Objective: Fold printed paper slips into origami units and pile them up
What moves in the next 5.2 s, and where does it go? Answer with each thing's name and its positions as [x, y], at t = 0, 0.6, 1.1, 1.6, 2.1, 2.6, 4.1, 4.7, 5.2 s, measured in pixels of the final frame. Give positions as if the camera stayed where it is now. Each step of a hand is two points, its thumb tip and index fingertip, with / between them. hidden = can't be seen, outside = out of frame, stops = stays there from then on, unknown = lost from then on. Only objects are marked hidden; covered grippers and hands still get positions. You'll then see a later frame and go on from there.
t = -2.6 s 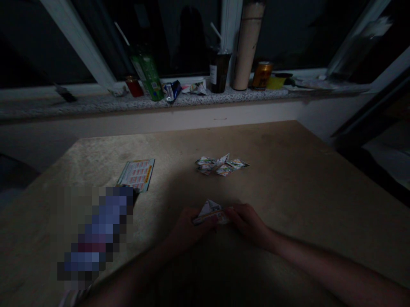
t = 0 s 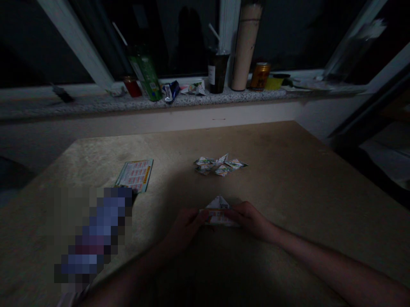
folded printed paper slip: [219, 212] [222, 203] [219, 206] [219, 210] [221, 216] [218, 216] [221, 213] [227, 195] [223, 203]
left hand: [207, 211]/[210, 225] [203, 214]/[207, 201] [208, 209]/[210, 200] [208, 208]/[212, 213] [209, 222]/[202, 238] [209, 216]/[209, 230] [210, 212]/[209, 233] [204, 206]/[207, 223] [215, 221]/[217, 197]
right hand: [225, 212]/[234, 227] [227, 204]/[234, 217] [226, 209]/[235, 222] [225, 213]/[236, 225] [227, 212]/[232, 227] [227, 210]/[229, 229] [231, 209]/[248, 223] [238, 197]/[254, 213] [224, 219]/[229, 225]

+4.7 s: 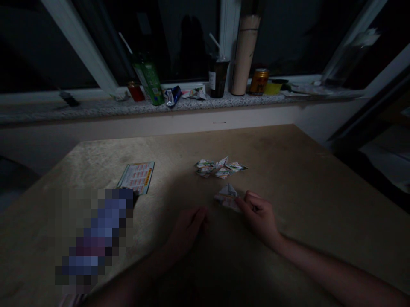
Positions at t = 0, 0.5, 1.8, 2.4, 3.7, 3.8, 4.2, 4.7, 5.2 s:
folded printed paper slip: [227, 197] [223, 205] [215, 206] [214, 209] [216, 208] [217, 209] [216, 212] [219, 209] [222, 210]
left hand: [205, 208]/[208, 225] [215, 223]/[218, 199] [207, 209]/[206, 191] [215, 227]/[216, 206] [214, 214]/[218, 227] [215, 215]/[219, 229] [220, 221]/[220, 230] [217, 217]/[217, 226] [214, 214]/[218, 229]
right hand: [238, 199]/[253, 216] [224, 221]/[230, 227] [229, 203]/[230, 206] [226, 220]/[223, 212] [227, 207]/[227, 201] [224, 212]/[226, 211] [221, 219]/[223, 232] [221, 216]/[220, 219] [221, 217]/[221, 221]

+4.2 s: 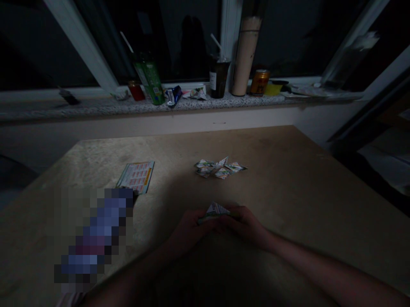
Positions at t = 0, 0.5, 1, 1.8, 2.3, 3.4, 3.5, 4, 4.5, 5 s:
folded printed paper slip: [216, 212] [219, 209] [222, 210] [226, 207] [231, 198] [224, 208] stops
left hand: [219, 220]/[219, 230] [216, 217]/[217, 226] [214, 214]/[217, 229] [211, 212]/[212, 230] [209, 224]/[211, 200] [212, 216]/[214, 225] [211, 218]/[211, 230] [210, 217]/[208, 233] [209, 215]/[211, 217] [209, 217]/[207, 223]
right hand: [221, 219]/[222, 232] [221, 216]/[219, 219] [220, 217]/[220, 221] [222, 214]/[224, 218] [229, 202]/[233, 213] [222, 214]/[222, 221] [221, 216]/[223, 222] [219, 218]/[223, 225] [222, 215]/[229, 223] [221, 217]/[230, 224]

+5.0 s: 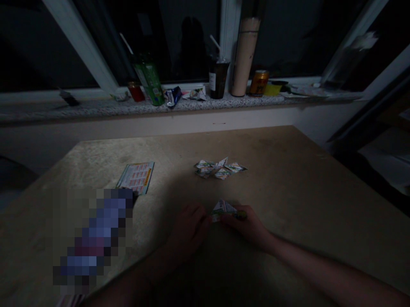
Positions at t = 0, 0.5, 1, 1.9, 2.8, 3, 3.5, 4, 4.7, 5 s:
folded printed paper slip: [224, 210] [222, 211] [224, 207] [218, 209] [211, 208] [211, 208] [212, 210] [214, 213] [218, 208] [218, 213]
left hand: [209, 217]/[207, 224] [210, 218]/[210, 228] [209, 218]/[208, 223] [209, 215]/[205, 228] [212, 213]/[216, 225] [213, 212]/[216, 226] [213, 214]/[217, 225] [213, 217]/[217, 229] [207, 212]/[206, 225] [203, 213]/[205, 216]
right hand: [221, 217]/[229, 225] [222, 216]/[227, 226] [224, 210]/[229, 223] [223, 212]/[229, 224] [231, 211]/[234, 208] [231, 213]/[227, 205] [225, 211]/[227, 213] [224, 217]/[229, 227] [230, 207]/[239, 220] [225, 221]/[237, 229]

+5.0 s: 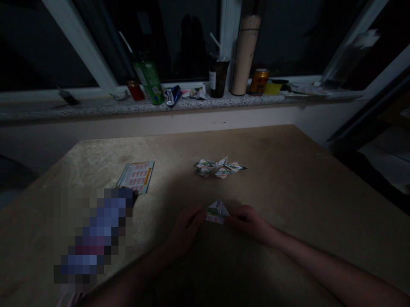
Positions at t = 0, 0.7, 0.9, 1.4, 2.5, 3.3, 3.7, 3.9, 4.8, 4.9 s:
folded printed paper slip: [218, 212] [217, 205] [217, 205] [220, 200] [218, 206] [213, 207] [212, 207] [211, 207] [216, 212] [218, 217]
left hand: [203, 213]/[205, 215] [202, 206]/[200, 219] [203, 208]/[200, 222] [208, 211]/[211, 199] [220, 219]/[221, 210] [211, 206]/[216, 208] [211, 206]/[216, 208] [219, 216]/[219, 210] [212, 204]/[220, 216] [214, 209]/[219, 220]
right hand: [225, 220]/[237, 228] [228, 211]/[237, 225] [230, 211]/[239, 225] [232, 203]/[243, 218] [224, 218]/[221, 202] [225, 215]/[214, 205] [226, 217]/[213, 208] [228, 216]/[215, 209] [221, 210]/[225, 222] [220, 211]/[227, 221]

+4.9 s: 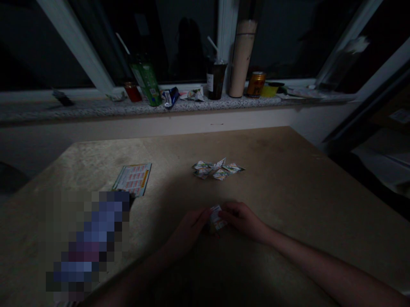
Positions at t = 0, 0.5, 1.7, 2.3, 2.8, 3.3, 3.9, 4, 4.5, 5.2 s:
left hand: [213, 211]/[217, 222] [216, 215]/[220, 232] [222, 227]/[221, 240] [221, 222]/[221, 234] [217, 217]/[218, 231] [209, 211]/[211, 228] [208, 210]/[209, 231] [208, 210]/[208, 232] [211, 211]/[212, 228] [208, 207]/[209, 218]
right hand: [218, 213]/[225, 223] [217, 213]/[225, 225] [222, 208]/[227, 226] [219, 212]/[223, 227] [219, 216]/[221, 228] [218, 221]/[222, 235] [216, 228]/[213, 235] [216, 229]/[213, 237] [221, 211]/[224, 234] [217, 229]/[214, 218]

